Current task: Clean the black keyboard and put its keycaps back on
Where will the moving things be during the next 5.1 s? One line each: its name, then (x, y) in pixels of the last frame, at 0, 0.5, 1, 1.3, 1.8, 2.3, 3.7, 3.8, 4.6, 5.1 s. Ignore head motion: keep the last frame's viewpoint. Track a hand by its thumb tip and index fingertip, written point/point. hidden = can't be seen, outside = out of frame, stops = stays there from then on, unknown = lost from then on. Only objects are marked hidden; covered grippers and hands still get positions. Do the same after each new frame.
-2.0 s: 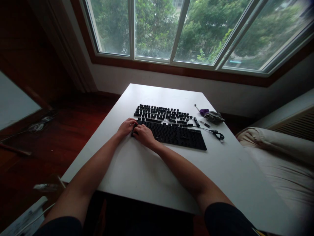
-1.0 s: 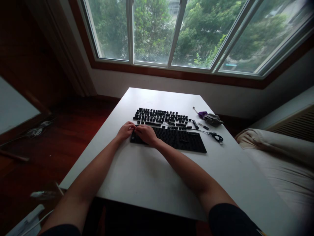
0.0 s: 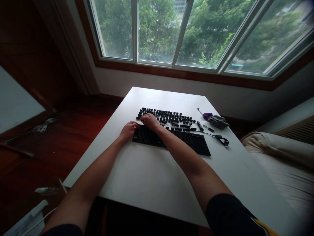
small black keycap: (142, 121) (139, 138) stops
small black keycap: (146, 123) (146, 123) (146, 123) (146, 123) (146, 123) (146, 123) (146, 123) (146, 123) (145, 121) (143, 137)
right hand: (142, 122)/(142, 121) (139, 139)/(139, 138) (139, 139)/(139, 139) (140, 138)/(139, 139) (140, 138)/(140, 139) (140, 139)/(140, 141) (147, 125)/(146, 123) (146, 123)/(144, 122) (145, 123)/(143, 122) (144, 138)/(144, 137)

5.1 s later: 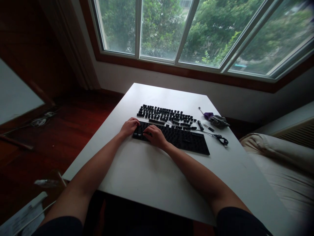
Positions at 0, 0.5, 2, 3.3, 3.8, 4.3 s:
long black spacebar keycap: (157, 122) (157, 122) (156, 121) (160, 130) (155, 137) (154, 139)
right hand: (144, 134)/(144, 133) (144, 137)/(143, 137) (156, 122)/(156, 122) (162, 129)/(159, 128) (158, 138)/(155, 137) (157, 140)/(155, 140)

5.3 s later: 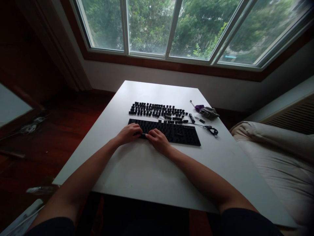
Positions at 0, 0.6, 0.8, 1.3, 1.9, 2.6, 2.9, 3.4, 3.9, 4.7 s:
long black spacebar keycap: (144, 136) (146, 136) (146, 135) (144, 135) (144, 136) (145, 134) (145, 133) (143, 142) (141, 142) (138, 143)
left hand: (140, 135)/(142, 135) (140, 134)/(142, 134) (138, 132)/(140, 132) (139, 134)/(140, 132) (140, 137)/(142, 134) (141, 135)/(142, 132) (140, 133)/(142, 130) (139, 129)/(143, 126) (137, 128)/(144, 123) (139, 128)/(144, 126)
right hand: (149, 138)/(146, 137) (154, 135)/(150, 135) (155, 135)/(152, 135) (151, 138)/(149, 136) (150, 138)/(148, 135) (150, 136)/(148, 134) (150, 136)/(148, 132) (146, 149)/(141, 140) (147, 140)/(142, 138) (144, 141)/(140, 139)

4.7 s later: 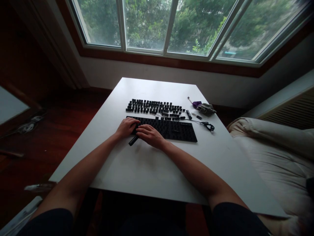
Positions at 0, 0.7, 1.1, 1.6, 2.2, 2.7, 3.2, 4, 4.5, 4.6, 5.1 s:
long black spacebar keycap: (134, 139) (139, 131) (140, 132) (140, 131) (141, 132) stops
left hand: (136, 124)/(140, 123) (134, 127)/(138, 128) (135, 131)/(138, 129) (135, 131)/(138, 130) (136, 131)/(138, 130) (136, 132)/(137, 131) (136, 133)/(138, 131) (134, 129)/(135, 130) (136, 133)/(136, 130) stops
right hand: (140, 137)/(136, 135) (145, 133)/(144, 131) (145, 134)/(144, 131) (146, 133)/(144, 130) (150, 133)/(146, 131) (149, 134)/(147, 133) (150, 135)/(147, 133) (148, 135)/(148, 134) (153, 132)/(152, 134) (153, 134)/(152, 135) (150, 136)/(149, 133)

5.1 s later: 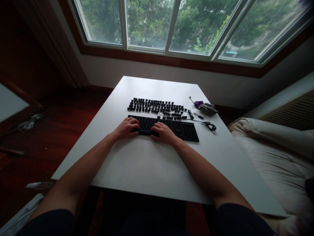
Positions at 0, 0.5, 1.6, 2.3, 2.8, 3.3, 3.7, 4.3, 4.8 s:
long black spacebar keycap: (145, 132) (144, 132) (147, 126) (142, 125) (143, 131) stops
left hand: (138, 133)/(139, 130) (138, 133)/(139, 130) (138, 126)/(141, 126) (136, 124)/(139, 124) (140, 133)/(141, 130) stops
right hand: (152, 136)/(151, 132) (150, 135)/(151, 132) (150, 131)/(150, 124) (149, 131)/(146, 127) (146, 133)/(145, 130) (149, 134)/(149, 131) stops

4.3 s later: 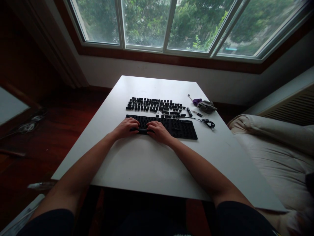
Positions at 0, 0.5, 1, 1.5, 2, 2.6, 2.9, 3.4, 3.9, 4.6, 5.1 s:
small black keycap: (157, 116) (157, 116) (157, 116) (157, 116) (157, 116) (157, 116) (157, 116) (157, 116) (156, 115) (153, 128) (151, 131)
left hand: (138, 132)/(138, 130) (138, 133)/(140, 128) (136, 133)/(137, 129) (135, 127)/(134, 127) (137, 128)/(134, 127) (137, 128)/(133, 126) (138, 127)/(133, 127) (138, 127)/(134, 127) (138, 126)/(134, 126) stops
right hand: (148, 133)/(147, 131) (148, 133)/(147, 130) (148, 132)/(145, 132) (149, 131)/(145, 131) (149, 132)/(144, 131) (151, 126)/(148, 126) (160, 116)/(159, 115) (158, 116)/(156, 113) (157, 116)/(156, 114) (155, 130)/(153, 129) (152, 132)/(151, 130)

